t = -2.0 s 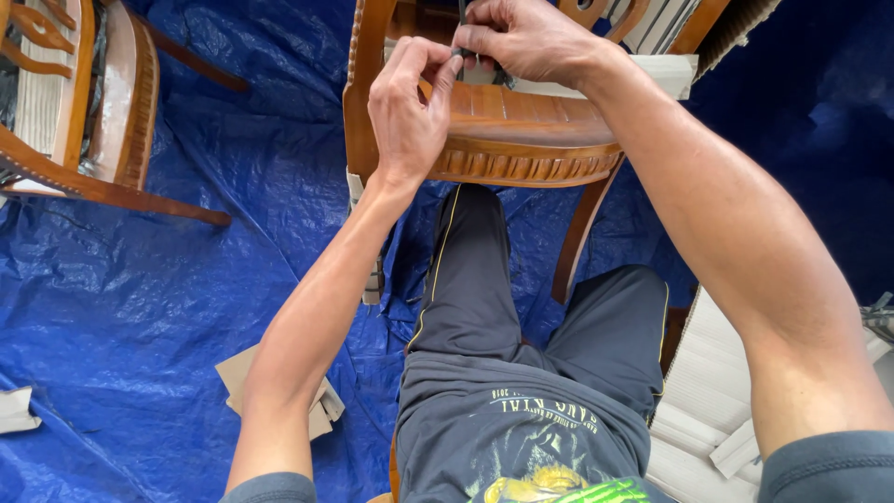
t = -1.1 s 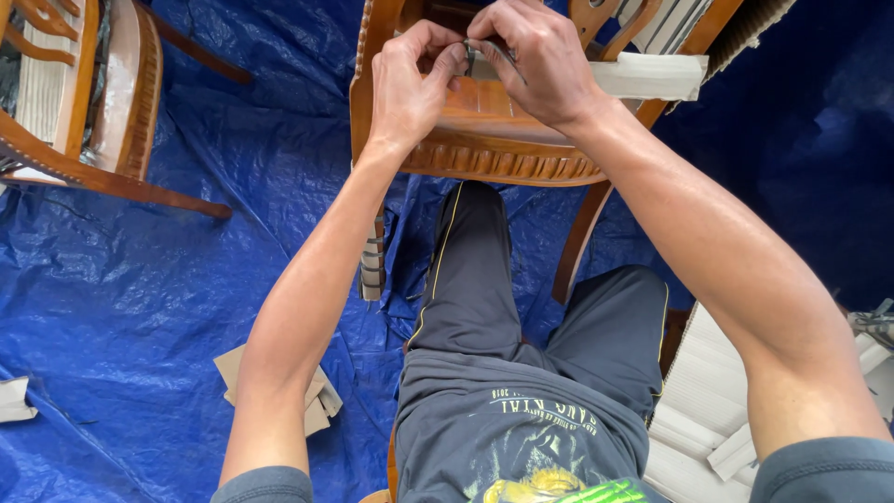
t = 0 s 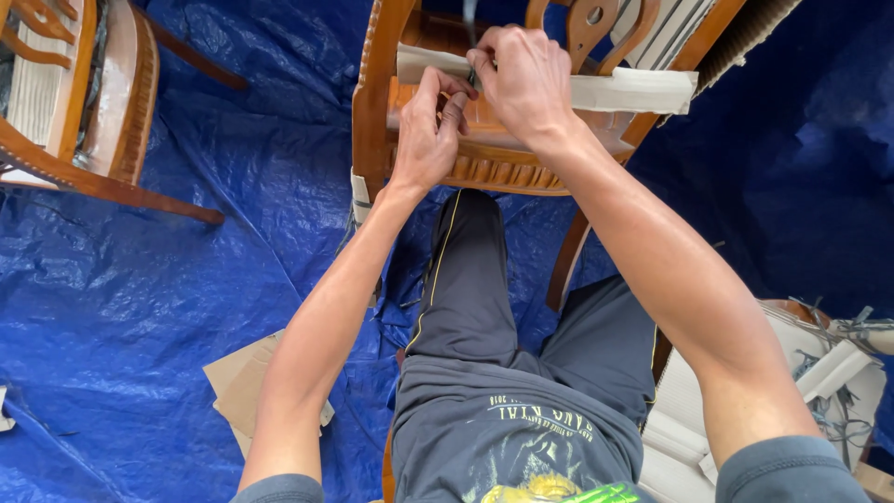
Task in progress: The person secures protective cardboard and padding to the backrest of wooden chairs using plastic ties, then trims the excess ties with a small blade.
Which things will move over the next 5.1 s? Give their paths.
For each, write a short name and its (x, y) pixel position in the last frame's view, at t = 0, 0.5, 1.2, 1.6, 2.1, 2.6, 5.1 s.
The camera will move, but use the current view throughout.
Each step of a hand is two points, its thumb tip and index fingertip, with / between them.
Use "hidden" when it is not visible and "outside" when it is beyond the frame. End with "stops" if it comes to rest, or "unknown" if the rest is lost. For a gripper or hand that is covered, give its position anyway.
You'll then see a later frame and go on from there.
dark grey plastic tie: (471, 42) (455, 49) (462, 57) (448, 60) (450, 71) (449, 68) hidden
left hand: (463, 93)/(462, 94) (454, 69)/(449, 69) (458, 71)/(453, 71) (448, 73)/(443, 43) (440, 62)/(441, 42) (442, 61)/(441, 51) (511, 357)/(515, 360)
right hand: (474, 46)/(489, 50) (469, 49)/(472, 49) (461, 54)/(468, 65) (451, 64)/(462, 69) (459, 73)/(464, 60) (462, 63)/(470, 60) (853, 321)/(859, 312)

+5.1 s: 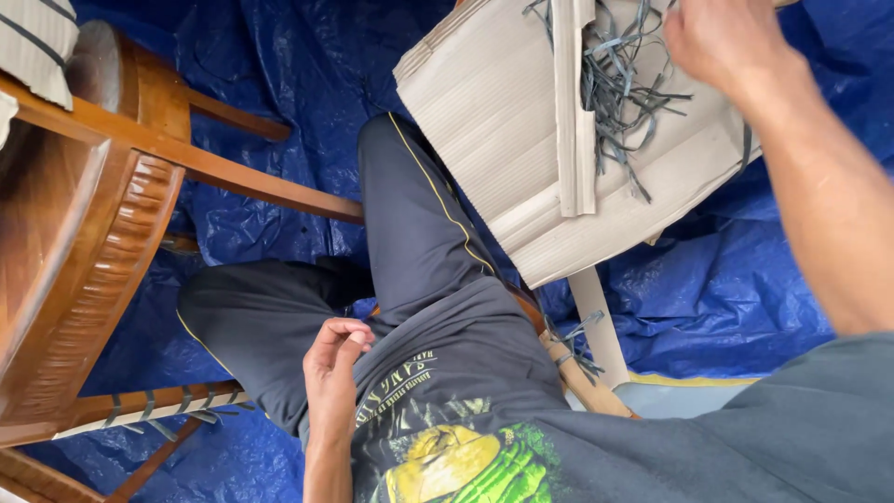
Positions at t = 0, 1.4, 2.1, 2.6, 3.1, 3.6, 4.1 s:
dark grey plastic tie: hidden hidden (340, 209) (308, 255) (145, 211) (27, 157) (56, 213)
left hand: (362, 333)/(367, 333) (444, 300)/(446, 291) (386, 238)/(415, 257) (383, 272)/(392, 275) outside outside outside
right hand: (669, 18)/(672, 2) (891, 49)/(839, 68) (447, 280)/(439, 269) (345, 254)/(345, 261) (100, 166)/(99, 156) (42, 124)/(24, 131) (13, 156)/(12, 150)

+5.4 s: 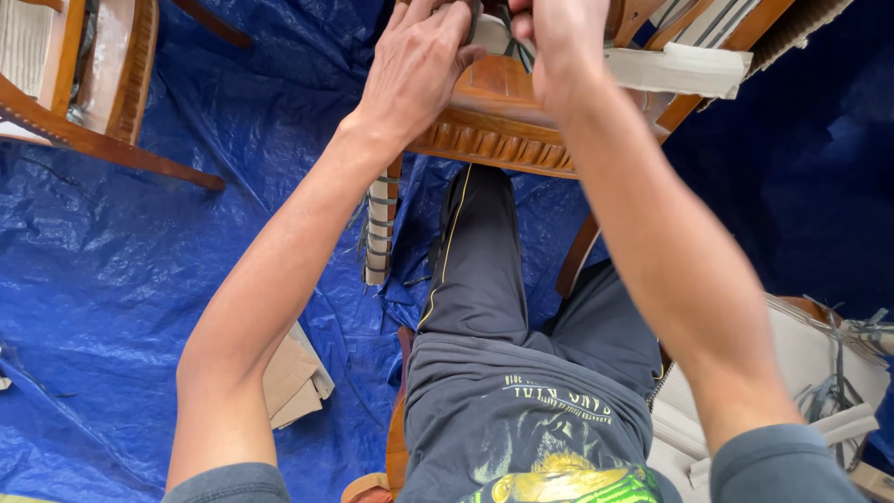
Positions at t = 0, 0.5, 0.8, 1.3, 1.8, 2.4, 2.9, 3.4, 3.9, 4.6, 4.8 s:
dark grey plastic tie: (472, 21) (476, 33) (475, 34) (470, 43) (458, 72) (464, 67) (506, 79) (512, 83) (497, 90) (482, 94) (480, 94)
left hand: (477, 51)/(461, 27) (481, 41)/(475, 5) (480, 35)/(473, 13) (483, 36)/(471, 13) (471, 78)/(475, 79) (485, 82)/(486, 84) (482, 124)/(476, 127) (479, 132)/(475, 132) (493, 76)/(480, 77) (475, 79)/(478, 58) (473, 71)/(482, 65)

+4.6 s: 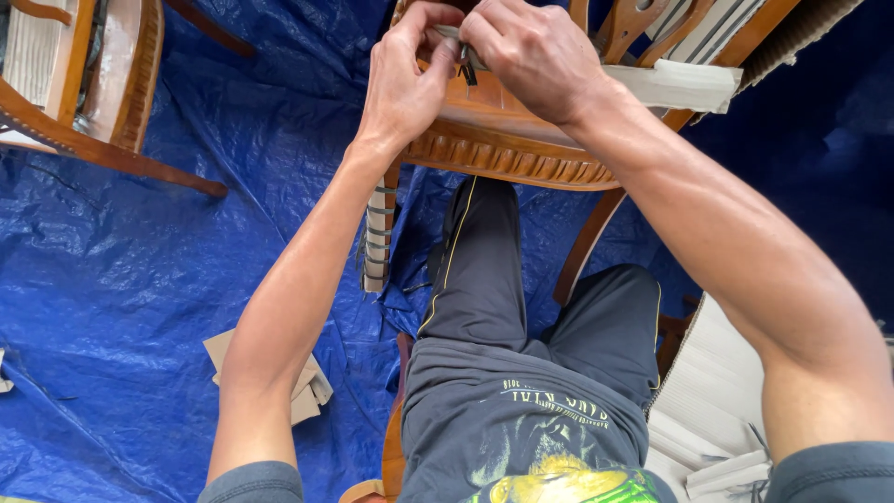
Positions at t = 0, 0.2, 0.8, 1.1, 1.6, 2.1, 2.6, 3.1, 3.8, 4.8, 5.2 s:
dark grey plastic tie: (465, 59) (464, 58) (468, 51) (467, 45) (467, 18) (462, 21) (468, 15) (479, 52) (486, 16) (468, 13) (456, 20)
left hand: (458, 42)/(461, 20) (456, 34)/(465, 28) (451, 104)/(444, 106) (452, 91)/(442, 105) (464, 6)/(464, 20) (442, 49)/(432, 38) (469, 39)/(456, 43) (466, 16)/(462, 9) (469, 12)/(464, 9) (460, 29)/(462, 13) (444, 7)/(442, 5)
right hand: (484, 47)/(484, 39) (476, 42)/(486, 38) outside (491, 7)/(504, 7) (467, 56)/(470, 45) (469, 51)/(474, 35) (468, 53)/(472, 41) (471, 40)/(479, 38) (490, 17)/(501, 30) (472, 29)/(468, 32) (468, 33)/(464, 53)

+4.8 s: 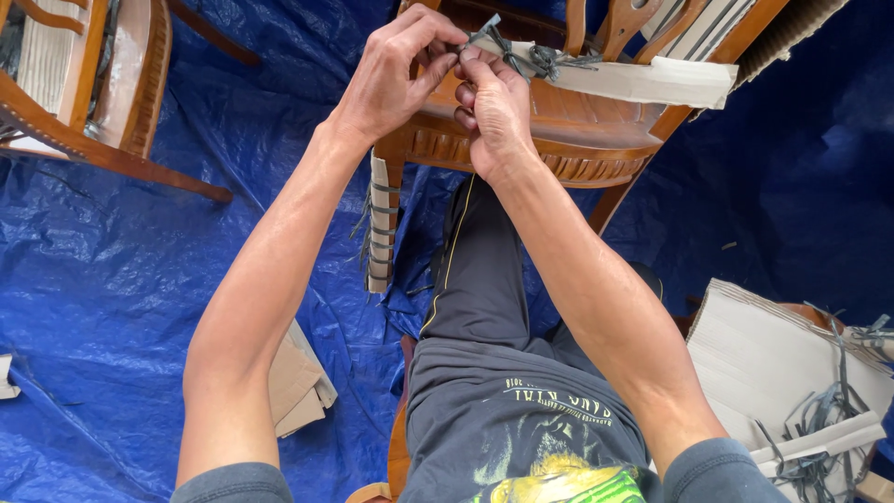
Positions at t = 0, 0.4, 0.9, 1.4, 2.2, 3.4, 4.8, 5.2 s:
dark grey plastic tie: (472, 39) (456, 47) (769, 284) stops
left hand: (454, 52)/(454, 37) (438, 34)/(436, 31) (422, 53)/(420, 38) (538, 314)/(540, 309) (560, 315)/(559, 311) (611, 310)/(611, 306) (570, 96)/(549, 92) (565, 95)/(549, 97)
right hand: (469, 52)/(466, 55) (465, 56)/(463, 75) (490, 145)/(488, 155) (579, 320)/(581, 319) (859, 254)/(856, 259) outside unknown

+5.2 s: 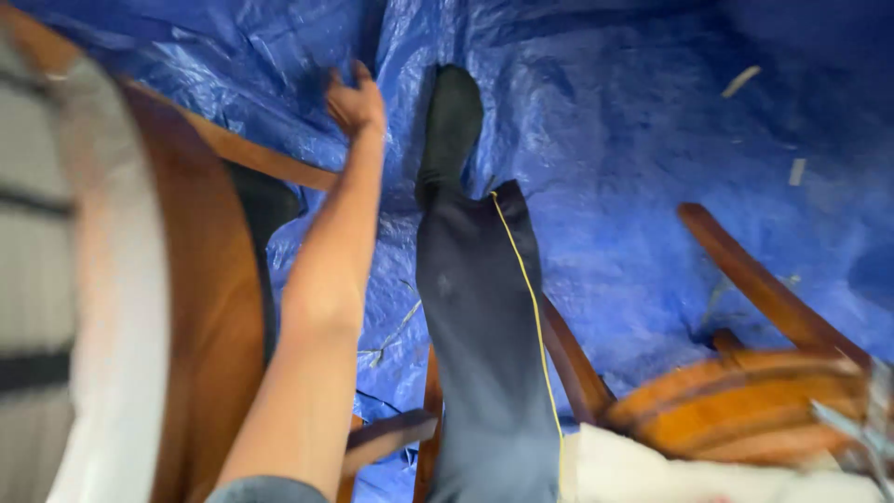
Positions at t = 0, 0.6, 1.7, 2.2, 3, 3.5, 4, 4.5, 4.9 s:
dark grey plastic tie: hidden outside outside outside outside outside outside outside (419, 502)
left hand: (358, 62)/(339, 68) outside outside outside outside outside outside (391, 420)/(392, 413) (387, 344)/(400, 341)

